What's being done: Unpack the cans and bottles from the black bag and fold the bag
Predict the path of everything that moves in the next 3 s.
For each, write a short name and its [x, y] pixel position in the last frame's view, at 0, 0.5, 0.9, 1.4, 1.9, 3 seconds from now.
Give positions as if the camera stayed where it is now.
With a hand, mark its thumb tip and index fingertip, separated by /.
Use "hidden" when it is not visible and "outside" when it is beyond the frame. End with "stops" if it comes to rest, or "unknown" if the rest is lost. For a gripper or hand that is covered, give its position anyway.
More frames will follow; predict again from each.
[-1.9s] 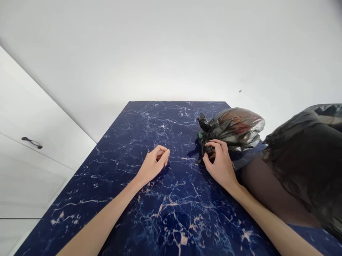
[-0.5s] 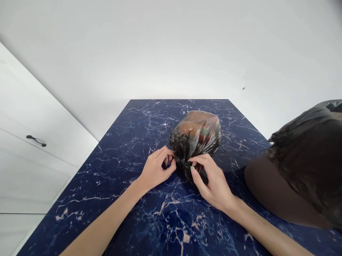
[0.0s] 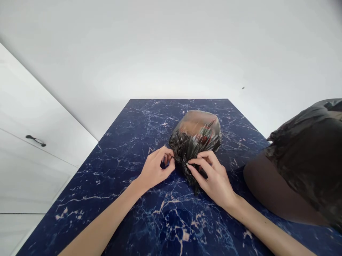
black plastic bag: [195, 139] [197, 139] [196, 140] [196, 139] [196, 139] [194, 150]
left hand: [173, 159]/[173, 160] [169, 156]/[169, 156] [163, 150]/[163, 149] [171, 158]/[171, 151] [161, 147]/[161, 148] [153, 150]/[154, 152]
right hand: [191, 166]/[190, 163] [198, 162]/[196, 161] [203, 158]/[202, 158] [195, 167]/[195, 164] [202, 162]/[204, 161] [206, 176]/[202, 175]

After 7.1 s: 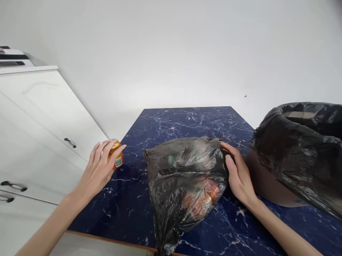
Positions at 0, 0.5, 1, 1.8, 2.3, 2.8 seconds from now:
orange soda can: [116, 155] [119, 148] [117, 150] [119, 149] stops
left hand: [112, 162]/[127, 145] [115, 156]/[131, 145] [113, 160]/[128, 144] [125, 159]/[124, 141] [154, 202]/[170, 198] [198, 231]/[200, 189]

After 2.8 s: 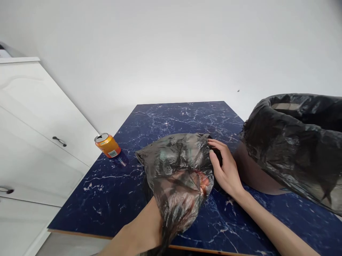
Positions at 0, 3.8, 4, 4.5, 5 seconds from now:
black plastic bag: [178, 176] [173, 174] [173, 171] stops
orange soda can: [192, 191] [88, 162] stops
small clear bottle with teal cap: hidden [172, 164] [164, 166] [91, 151] [116, 135]
left hand: [186, 224]/[188, 183] [166, 167]/[166, 159] [145, 170]/[145, 166] [80, 133]/[66, 118] [113, 118]/[107, 112]
right hand: [212, 152]/[208, 144] [213, 148]/[215, 145] stops

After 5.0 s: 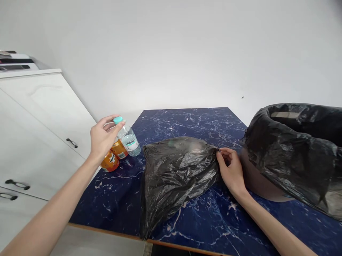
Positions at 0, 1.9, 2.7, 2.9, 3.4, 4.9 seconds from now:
black plastic bag: [176, 173] [175, 183] [176, 187] [176, 188] [176, 189] [171, 191]
small clear bottle with teal cap: hidden [165, 167] [94, 177] [100, 166] [113, 152] [119, 147]
left hand: [126, 122]/[121, 117] [151, 172]/[151, 166] [100, 164]/[73, 174] [106, 156]/[83, 166] [112, 142]/[97, 151] [207, 171]/[206, 157]
right hand: [218, 152]/[220, 151] [221, 151]/[220, 150] [222, 155]/[220, 152] [221, 156]/[219, 152] [218, 155]/[217, 151] [201, 184]/[205, 168]

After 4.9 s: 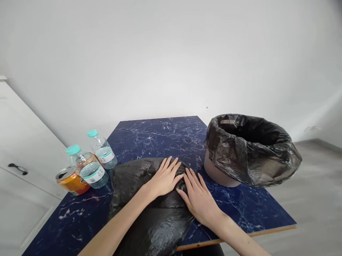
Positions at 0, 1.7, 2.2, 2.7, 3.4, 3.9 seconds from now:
black plastic bag: [152, 203] [157, 198] [160, 197] [158, 186] [155, 183] [161, 188]
right hand: [179, 189]/[182, 173] [192, 200]/[198, 178] [194, 232]/[191, 195] [209, 205]/[205, 207] [191, 202]/[186, 181] [183, 196]/[179, 178]

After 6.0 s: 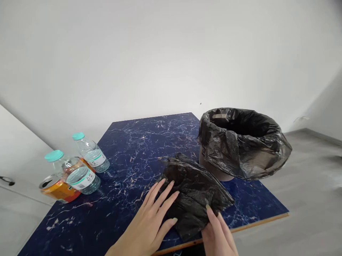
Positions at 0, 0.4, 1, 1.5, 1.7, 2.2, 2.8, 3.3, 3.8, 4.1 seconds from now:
black plastic bag: [195, 193] [197, 204] [189, 190] [185, 190] [181, 189] [168, 164] [172, 150] [175, 146] [189, 137] [189, 137]
left hand: [171, 218]/[179, 191] [187, 211]/[194, 186] [175, 184]/[180, 169] [157, 161]/[161, 163] [155, 162]/[159, 164] [137, 156]/[143, 157] [141, 156]/[146, 158] [142, 157]/[148, 159] [144, 158]/[149, 160] [145, 158]/[150, 161]

